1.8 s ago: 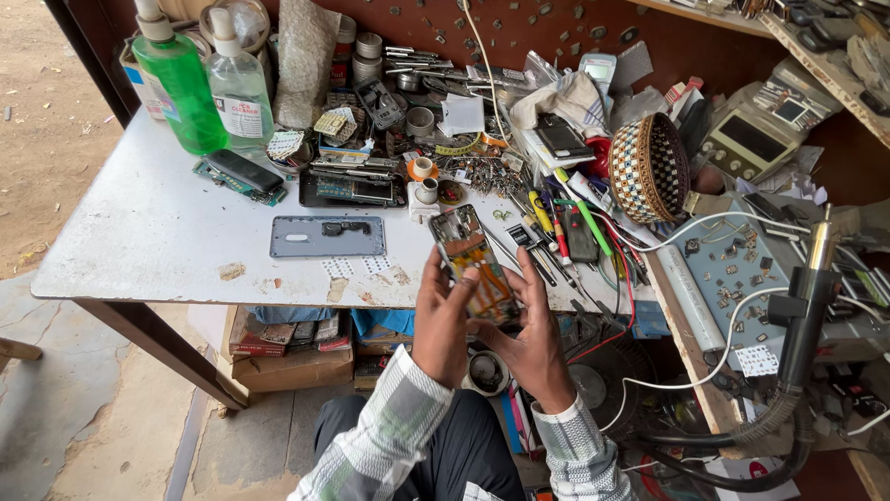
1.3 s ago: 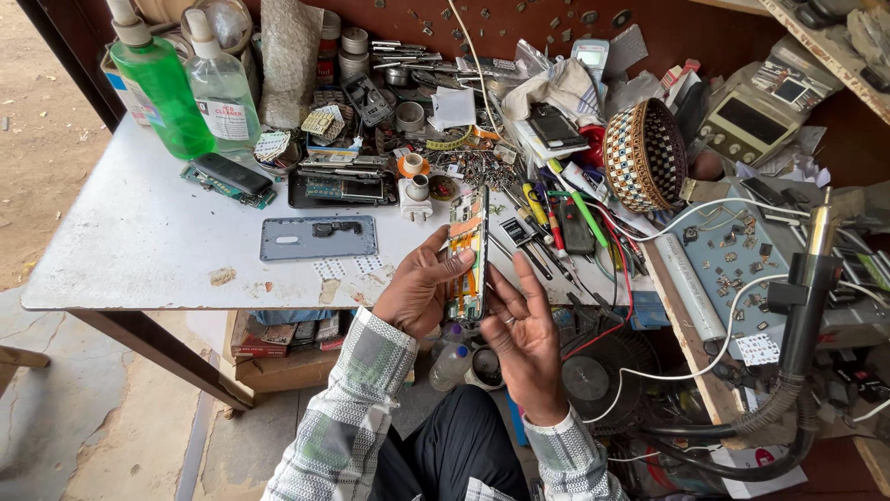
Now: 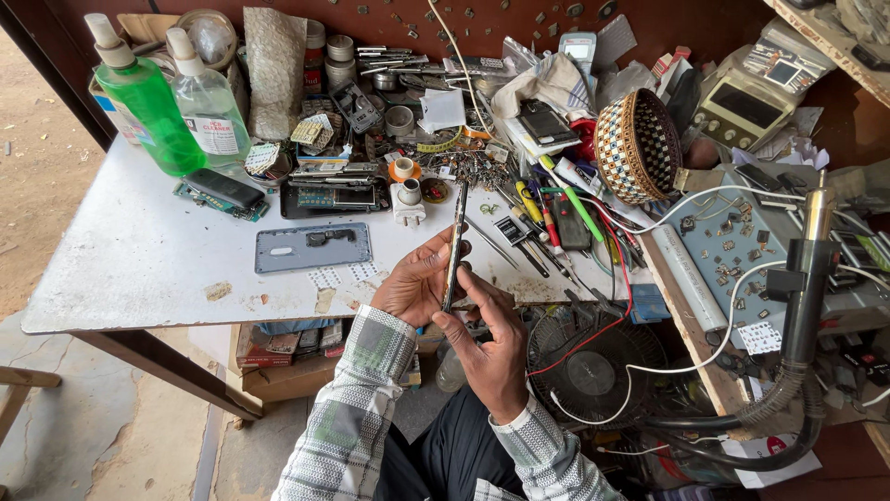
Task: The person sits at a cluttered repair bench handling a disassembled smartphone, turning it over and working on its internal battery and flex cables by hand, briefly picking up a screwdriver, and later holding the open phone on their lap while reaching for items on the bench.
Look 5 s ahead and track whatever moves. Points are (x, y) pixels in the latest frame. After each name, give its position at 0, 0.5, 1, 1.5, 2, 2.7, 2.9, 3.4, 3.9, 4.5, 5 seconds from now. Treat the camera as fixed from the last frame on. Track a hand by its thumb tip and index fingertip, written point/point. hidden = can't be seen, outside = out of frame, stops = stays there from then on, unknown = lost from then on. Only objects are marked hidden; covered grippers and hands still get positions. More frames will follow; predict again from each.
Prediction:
opened smartphone with orange flex cables: (455, 248) (446, 242) (444, 243) (440, 245) (449, 249) (455, 259) (452, 261) (454, 260) (447, 241) (455, 239) (455, 230)
left hand: (444, 250)/(461, 225) (436, 249)/(449, 216) (434, 250)/(449, 215) (432, 251)/(451, 219) (441, 257)/(457, 220) (443, 266)/(464, 228) (441, 267)/(461, 228) (447, 263)/(457, 226) (443, 244)/(446, 214) (447, 230)/(456, 213) (405, 217)/(418, 204)
right hand: (439, 318)/(464, 270) (442, 316)/(452, 287) (441, 315)/(454, 304) (442, 317)/(446, 296) (456, 274)/(456, 274) (476, 184)/(478, 181) (486, 207)/(484, 196) (457, 249)/(467, 214) (478, 266)/(475, 268) (463, 290)/(476, 261) (496, 275)/(491, 259)

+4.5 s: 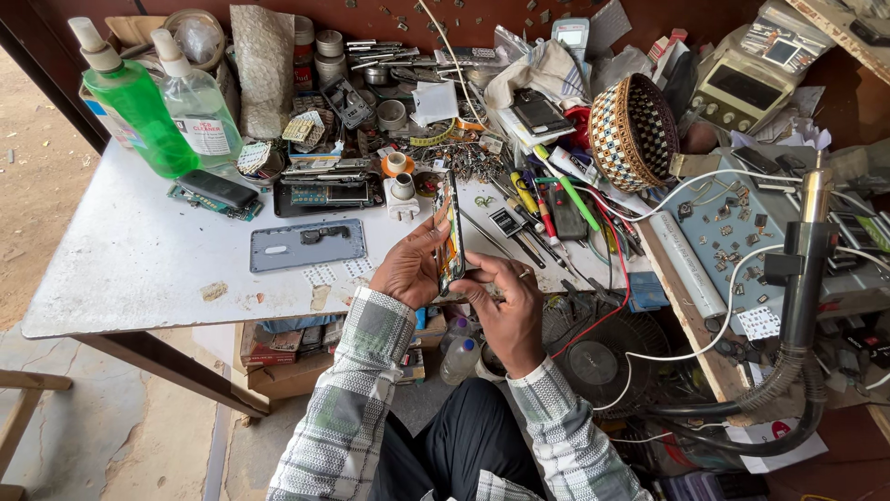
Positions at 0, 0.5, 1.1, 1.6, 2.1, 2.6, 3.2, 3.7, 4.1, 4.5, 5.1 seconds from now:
opened smartphone with orange flex cables: (449, 232) (449, 223) (441, 250) (455, 338) (446, 388) (434, 423) (437, 407) stops
left hand: (442, 223)/(451, 205) (398, 212)/(412, 198) (441, 258)/(428, 232) (458, 352)/(447, 316) (451, 402)/(436, 365) (432, 433)/(416, 390) (435, 419)/(424, 389) (433, 409)/(425, 382) stops
right hand: (458, 284)/(471, 254) (492, 267)/(487, 251) (479, 298)/(477, 281) (477, 328)/(487, 280) (463, 368)/(477, 326) (455, 407)/(465, 356) (453, 403)/(465, 353) (454, 399)/(457, 389) (456, 398)/(457, 384) (455, 403)/(461, 393) (457, 391)/(466, 363)

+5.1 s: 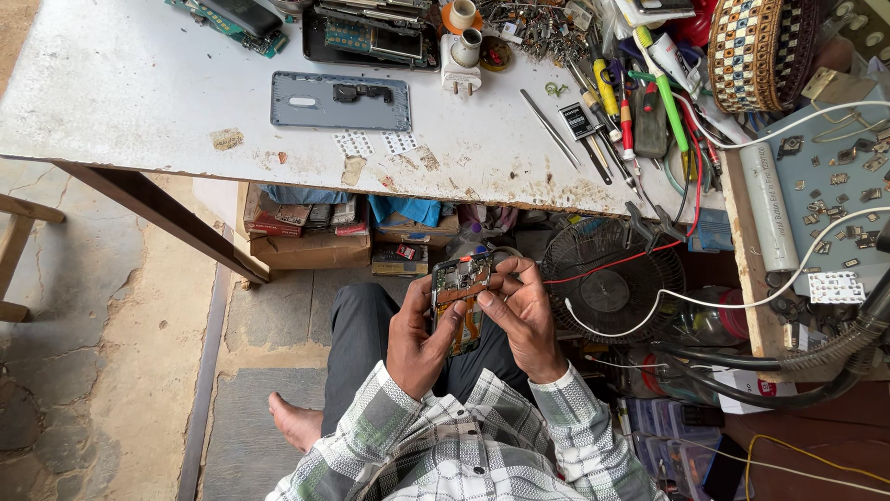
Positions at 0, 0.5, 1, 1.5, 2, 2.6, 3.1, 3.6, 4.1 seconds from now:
opened smartphone with orange flex cables: (459, 302) (459, 302) (461, 301) (466, 267) (479, 239) (475, 218) (444, 301) (427, 332) (426, 336)
left hand: (460, 307)/(452, 279) (461, 308)/(452, 280) (459, 306)/(451, 278) (467, 286)/(448, 242) (452, 227)/(446, 162) (446, 194)/(474, 132) (425, 283)/(443, 220) (417, 307)/(411, 256) (422, 309)/(413, 265)
right hand: (485, 296)/(498, 269) (484, 292)/(502, 267) (485, 291)/(502, 264) (457, 335)/(504, 271) (502, 303)/(499, 256) (496, 281)/(498, 247) (472, 320)/(473, 308) (442, 330)/(449, 327) (441, 331)/(452, 330)

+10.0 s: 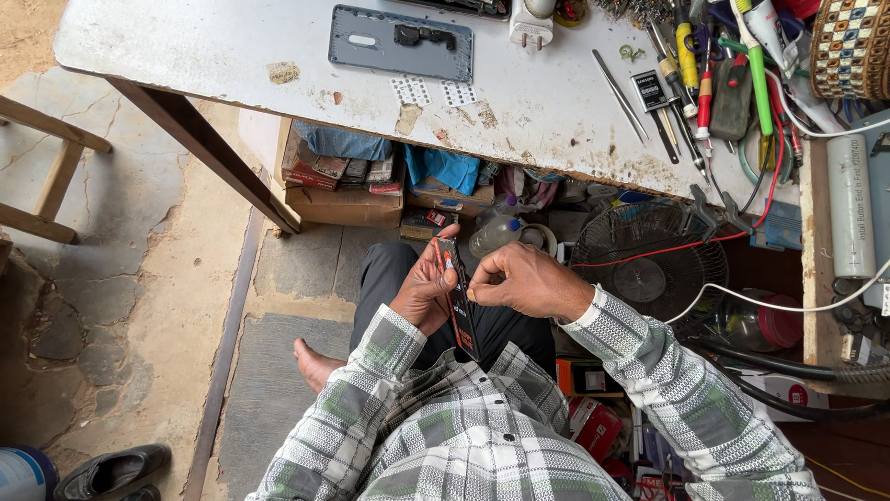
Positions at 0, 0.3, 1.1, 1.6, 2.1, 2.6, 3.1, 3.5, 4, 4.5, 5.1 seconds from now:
opened smartphone with orange flex cables: (458, 299) (458, 299) (457, 299) (457, 299) (457, 299) (458, 299) (460, 299) (462, 293) (468, 283) (477, 267) (472, 270)
left hand: (456, 271)/(454, 225) (456, 272)/(454, 225) (457, 272)/(455, 224) (457, 272)/(455, 225) (458, 272)/(456, 225) (458, 272)/(457, 225) (460, 272)/(458, 225) (464, 267)/(460, 220) (474, 256)/(457, 213) (419, 226)/(456, 223) (455, 254)/(447, 230)
right hand: (473, 298)/(481, 296) (473, 298)/(481, 297) (472, 299)/(481, 297) (473, 298)/(482, 297) (473, 299)/(483, 297) (474, 299)/(484, 298) (475, 299)/(486, 301) (483, 293)/(494, 292) (497, 281)/(497, 284) (505, 292)/(489, 270) (500, 294)/(482, 275)

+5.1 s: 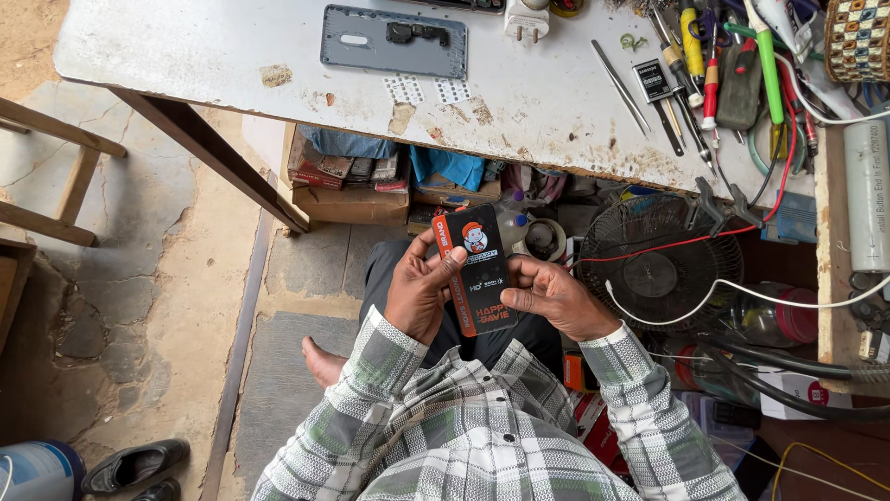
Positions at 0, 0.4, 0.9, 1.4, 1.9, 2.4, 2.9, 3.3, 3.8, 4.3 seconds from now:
opened smartphone with orange flex cables: (477, 270) (476, 269) (458, 276) (456, 281) (464, 269) (467, 270) (470, 269) stops
left hand: (459, 255)/(452, 229) (454, 252)/(451, 234) (443, 248)/(473, 216) (444, 251)/(481, 221) (407, 238)/(463, 229) (459, 273)/(454, 239) (463, 278)/(453, 234) (475, 307)/(458, 236) (472, 309)/(458, 230) (477, 319)/(461, 232)
right hand: (505, 294)/(488, 275) (504, 296)/(489, 282) (473, 332)/(488, 286) (509, 317)/(491, 307) (496, 325)/(490, 301) (510, 317)/(500, 311) (508, 317)/(498, 315) (509, 316)/(495, 320) (513, 318)/(498, 318) (514, 316)/(505, 309)

